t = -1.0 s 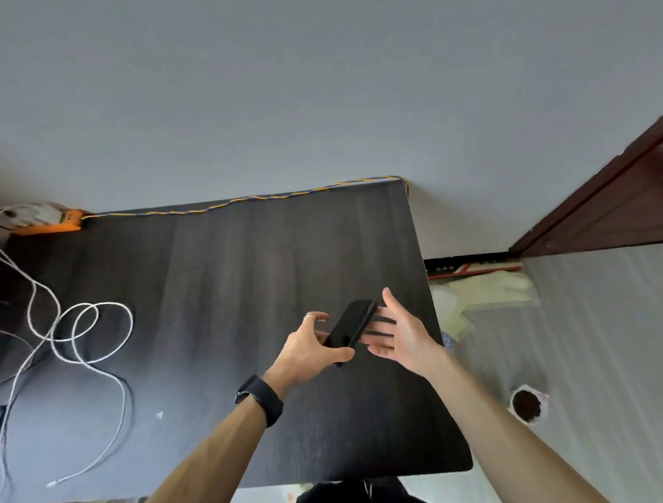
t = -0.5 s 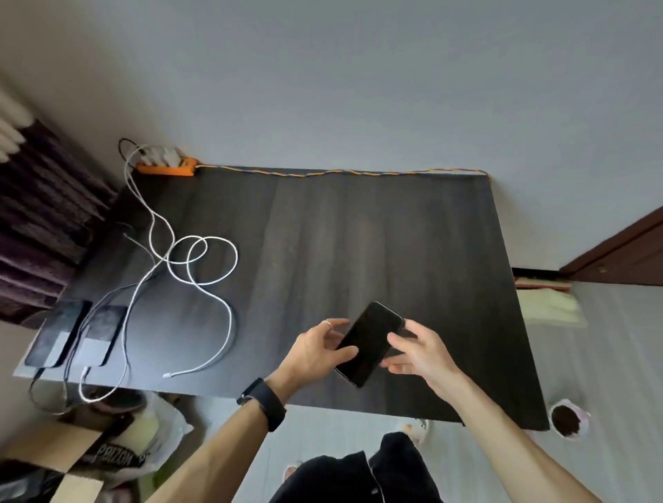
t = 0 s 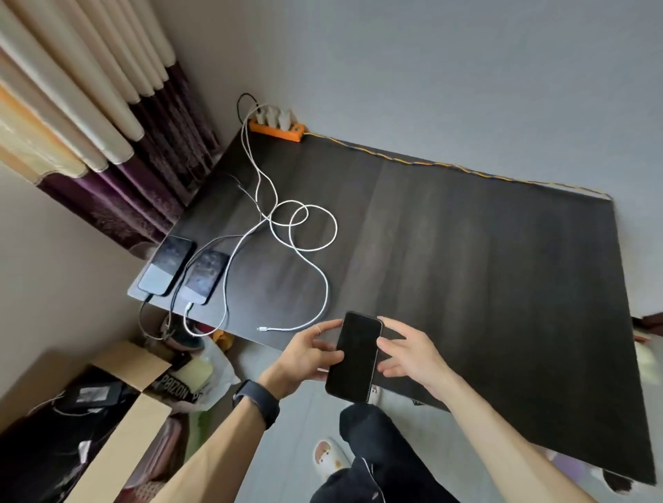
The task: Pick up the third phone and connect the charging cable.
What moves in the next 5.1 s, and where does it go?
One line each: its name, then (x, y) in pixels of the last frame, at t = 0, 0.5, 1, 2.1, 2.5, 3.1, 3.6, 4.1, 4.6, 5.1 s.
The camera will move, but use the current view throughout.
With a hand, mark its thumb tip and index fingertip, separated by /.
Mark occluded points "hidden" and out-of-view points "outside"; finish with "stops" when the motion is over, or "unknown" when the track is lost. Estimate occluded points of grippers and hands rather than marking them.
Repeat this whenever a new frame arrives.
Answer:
black smartphone: (354, 357) (246, 313) (214, 293) (255, 268) (254, 263) (255, 264) (254, 260) (250, 255) (226, 250) (225, 285)
white charging cable: (295, 249) (295, 249) (293, 249) (255, 246) (256, 245) (246, 238) (239, 229) (239, 225) (258, 248) (271, 257)
left hand: (341, 357)/(346, 326) (232, 319)/(227, 301) (201, 301)/(196, 287) (244, 278)/(247, 276) (245, 273)/(250, 271) (242, 269)/(241, 260) (239, 265)/(237, 248) (237, 264)/(233, 246) (211, 259)/(213, 240) (211, 284)/(219, 264)
right hand: (378, 340)/(377, 317) (293, 320)/(295, 313) (276, 329)/(280, 327) (261, 284)/(258, 276) (260, 280)/(260, 271) (262, 283)/(253, 293) (258, 291)/(258, 290) (254, 287)/(253, 289) (252, 282)/(258, 306) (286, 299)/(284, 298)

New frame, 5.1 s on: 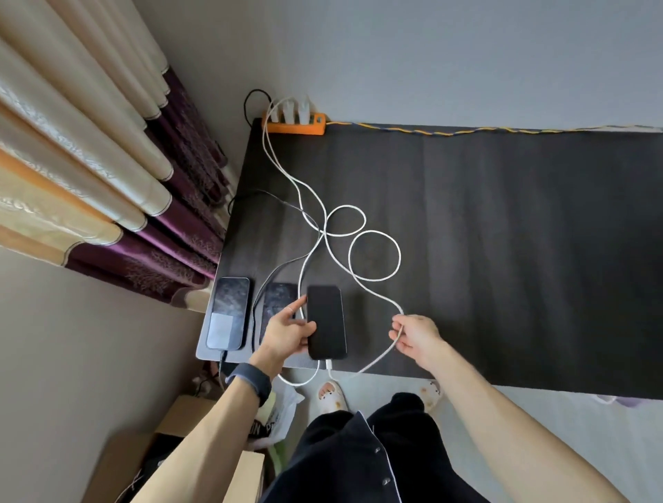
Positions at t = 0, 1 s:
black smartphone: (326, 322) (342, 307)
white charging cable: (353, 275) (378, 259)
left hand: (314, 326)/(307, 299) (361, 329)/(332, 298)
right hand: (394, 320)/(393, 320) (398, 333)/(407, 308)

